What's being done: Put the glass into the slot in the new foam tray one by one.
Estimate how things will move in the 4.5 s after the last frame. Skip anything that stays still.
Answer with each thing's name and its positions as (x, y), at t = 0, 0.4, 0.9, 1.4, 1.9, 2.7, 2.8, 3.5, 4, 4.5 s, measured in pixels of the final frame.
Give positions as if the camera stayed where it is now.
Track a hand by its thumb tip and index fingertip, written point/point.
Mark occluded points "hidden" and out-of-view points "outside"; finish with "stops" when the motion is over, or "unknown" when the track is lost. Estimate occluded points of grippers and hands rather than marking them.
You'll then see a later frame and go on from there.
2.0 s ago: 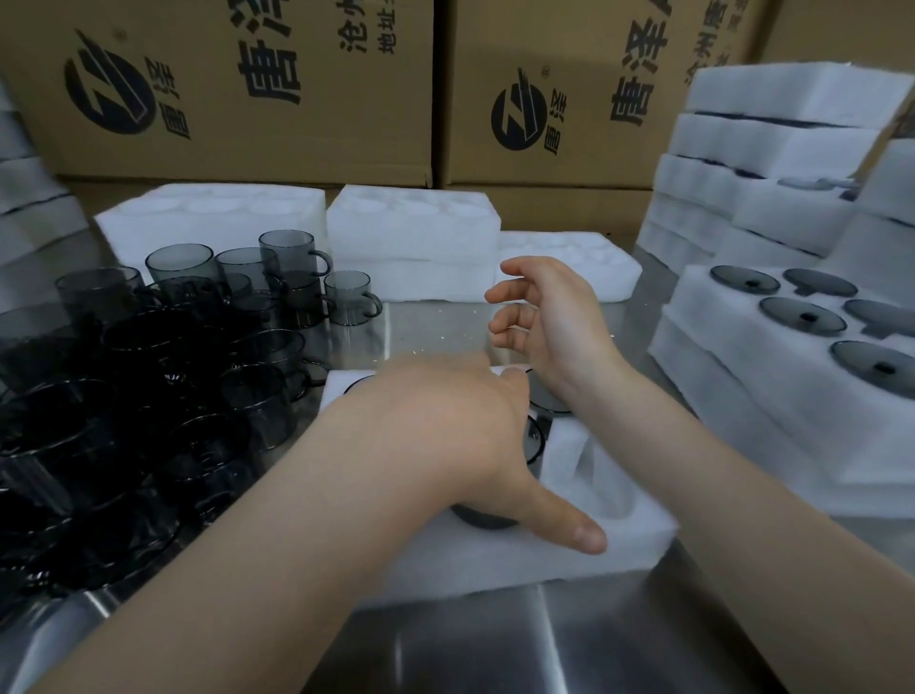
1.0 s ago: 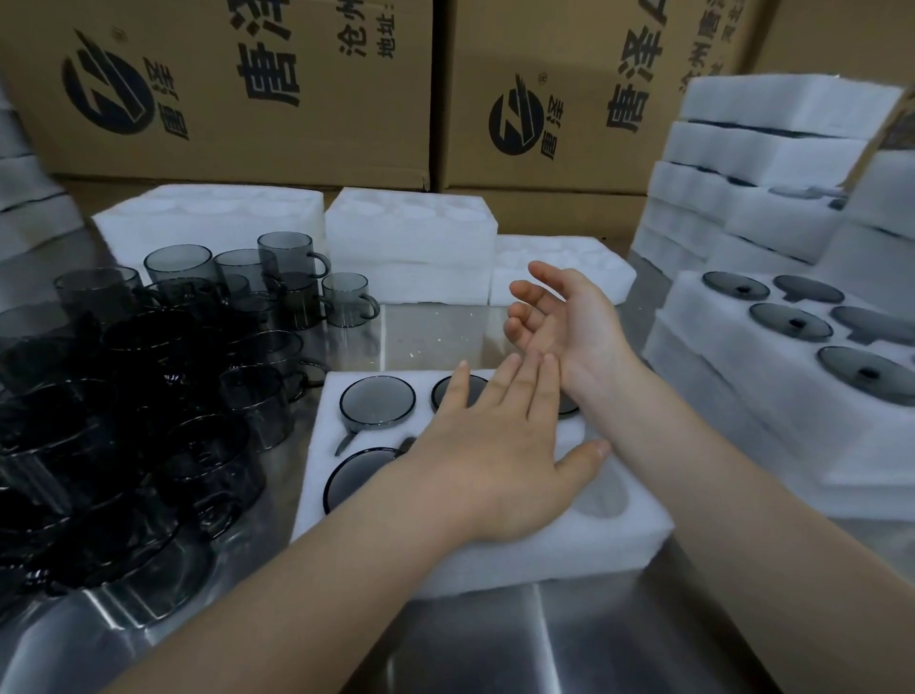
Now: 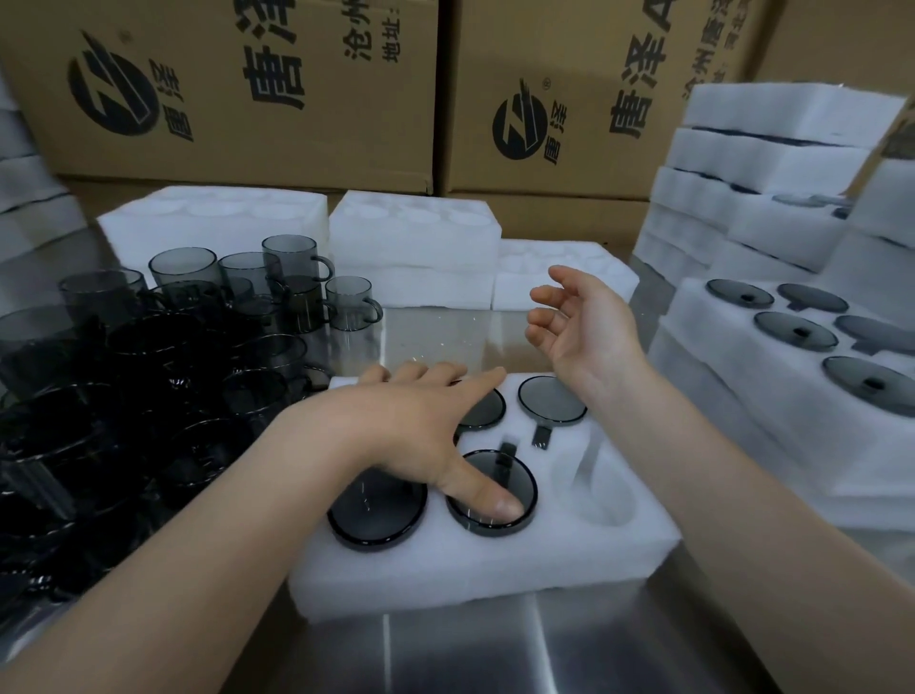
white foam tray: (483, 498) (477, 494) (459, 504) (479, 494) stops
smoky glass cup with handle: (350, 303) (350, 303) (354, 302) (438, 308) (461, 326) (448, 317) (453, 320) (435, 286) (468, 345) (449, 328)
left hand: (509, 512)/(507, 367) (472, 361)/(424, 400) (463, 358)/(437, 383) (489, 351)/(423, 266) (468, 359)/(467, 273) (477, 355)/(463, 302) (476, 359)/(455, 281) (478, 303)/(441, 261) (492, 384)/(487, 299) (475, 364)/(472, 295)
right hand: (556, 280)/(547, 273) (518, 286)/(503, 270) (369, 312)/(367, 302) (438, 313)/(457, 295) (436, 315)/(476, 307) (443, 337)/(470, 305) (431, 330)/(474, 305) (475, 277)/(441, 274) (465, 284)/(488, 310) (449, 326)/(450, 292)

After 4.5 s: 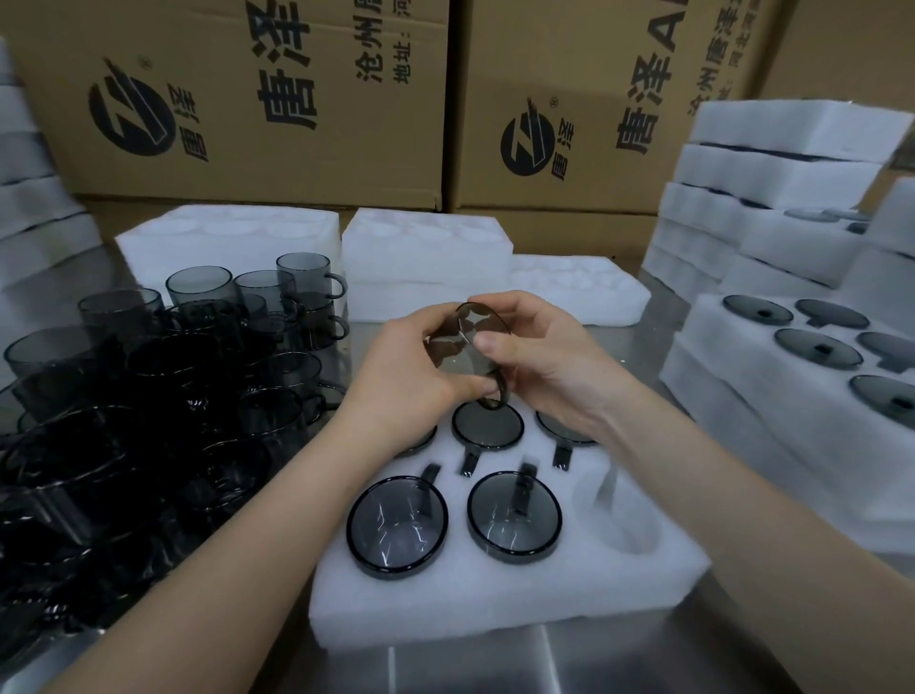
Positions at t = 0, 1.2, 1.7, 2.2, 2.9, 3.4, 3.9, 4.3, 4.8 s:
smoky glass cup with handle: (469, 348) (440, 321) (463, 328) (468, 334) (473, 341) (493, 344) (487, 324) (505, 330) (494, 339)
left hand: (493, 383)/(489, 313) (433, 286)/(442, 309) (499, 363)/(472, 284) (500, 374)/(476, 300) (521, 375)/(463, 256) (510, 389)/(492, 284) (526, 365)/(473, 264) (511, 380)/(526, 262) (529, 376)/(493, 262)
right hand: (468, 346)/(468, 311) (496, 314)/(468, 326) (506, 278)/(519, 348) (486, 305)/(483, 297) (464, 333)/(457, 301) (503, 292)/(472, 295) (511, 284)/(467, 313) (519, 269)/(456, 297) (505, 296)/(472, 294)

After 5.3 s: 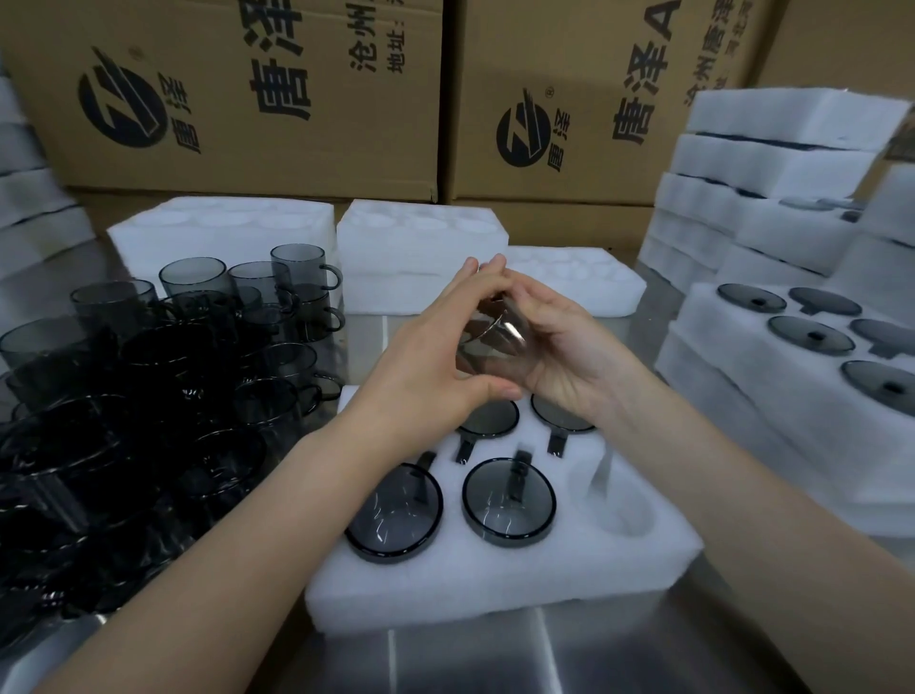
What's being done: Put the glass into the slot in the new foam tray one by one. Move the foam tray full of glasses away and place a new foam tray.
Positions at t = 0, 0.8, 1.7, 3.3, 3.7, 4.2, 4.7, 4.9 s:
white foam tray: (496, 505) (496, 499) (491, 428) (496, 351) (585, 335) (695, 316) (806, 296) (806, 296)
smoky glass cup with handle: (495, 336) (556, 294) (574, 401) (588, 337) hidden hidden hidden hidden
left hand: (519, 389)/(536, 284) (531, 546)/(537, 379) (504, 486)/(523, 359) (465, 408)/(412, 290) unknown
right hand: (505, 290)/(474, 274) (559, 259)/(559, 269) (546, 360)/(585, 372) (585, 342)/(600, 329) unknown

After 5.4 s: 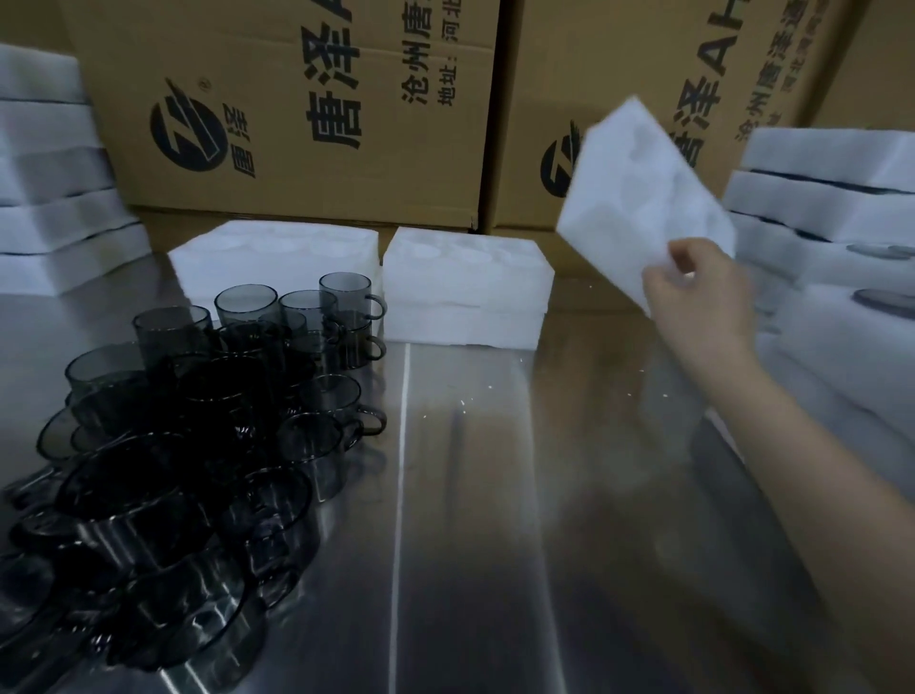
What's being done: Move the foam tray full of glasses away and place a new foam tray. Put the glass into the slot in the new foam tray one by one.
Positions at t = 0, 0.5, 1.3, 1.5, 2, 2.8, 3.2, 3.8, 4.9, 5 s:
white foam tray: hidden hidden (559, 482) (555, 508) (541, 594) stops
smoky glass cup with handle: (333, 402) (333, 402) (354, 391) (432, 344) (500, 368) (515, 383) (505, 352) (523, 387) stops

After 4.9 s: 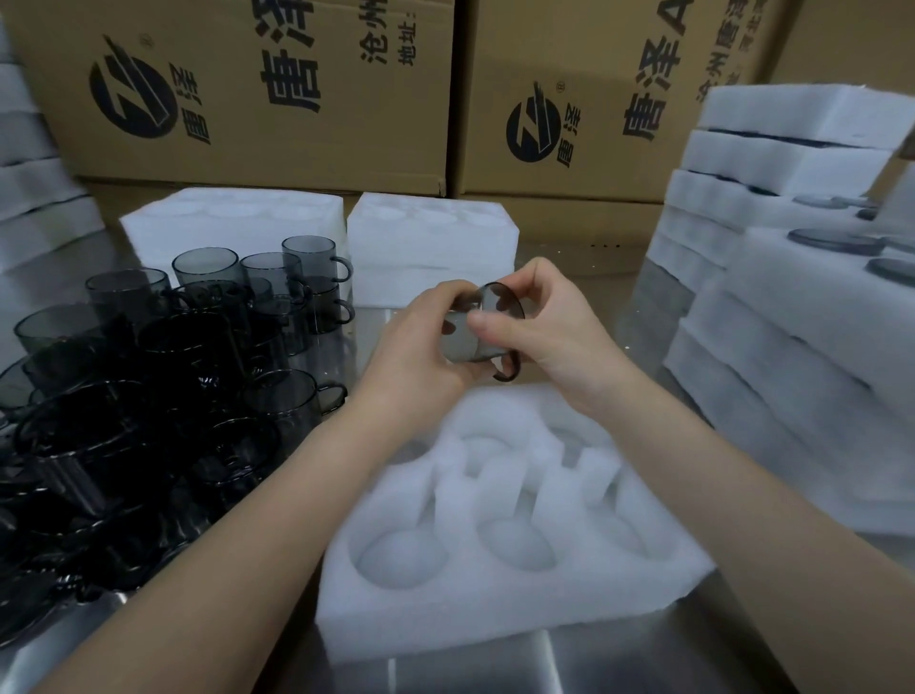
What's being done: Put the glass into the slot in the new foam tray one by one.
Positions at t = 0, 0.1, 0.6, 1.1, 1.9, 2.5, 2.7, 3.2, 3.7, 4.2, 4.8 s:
smoky glass cup with handle: (482, 326) (486, 328) (477, 300) (487, 317) (450, 278) (446, 289) (462, 292) (445, 302) (440, 298) (478, 316) (485, 324)
left hand: (500, 360)/(485, 301) (506, 361)/(494, 303) (504, 334)/(469, 286) (517, 357)/(482, 293) (489, 295)/(452, 262) (470, 290)/(453, 274) (487, 306)/(468, 269) (493, 300)/(429, 280) (461, 281)/(418, 269) (476, 308)/(481, 262) (496, 361)/(482, 254)
right hand: (464, 319)/(498, 299) (470, 299)/(506, 299) (506, 297)/(469, 272) (508, 265)/(500, 289) (499, 282)/(476, 311) (501, 262)/(510, 321) (501, 263)/(524, 341) (492, 292)/(495, 291) (504, 287)/(469, 268) (479, 308)/(488, 287) (499, 282)/(511, 300)

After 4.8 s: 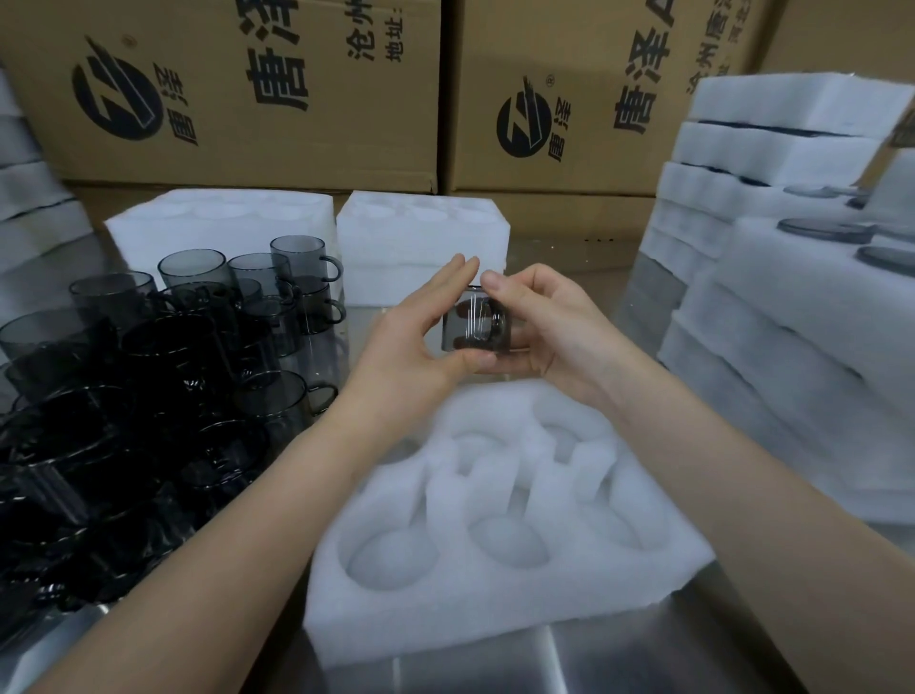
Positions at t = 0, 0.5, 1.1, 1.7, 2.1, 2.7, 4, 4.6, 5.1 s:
white foam tray: (496, 517) (496, 517) (496, 517) (496, 517) (496, 517) (496, 517) (496, 517) (513, 505) (514, 495)
smoky glass cup with handle: (475, 321) (454, 293) (465, 300) (475, 297) (484, 310) (475, 312) (480, 300) (407, 386) (415, 401)
left hand: (487, 358)/(470, 250) (483, 329)/(450, 273) (484, 338)/(476, 260) (497, 358)/(467, 261) (513, 350)/(490, 264) (503, 335)/(463, 246) (448, 290)/(452, 274) (365, 410)/(379, 400) (362, 394)/(390, 392)
right hand: (487, 277)/(500, 295) (474, 299)/(457, 257) (456, 292)/(446, 267) (496, 246)/(432, 281) (501, 262)/(463, 289) (473, 286)/(453, 281) (492, 271)/(485, 281) (407, 422)/(356, 366) (408, 436)/(341, 385)

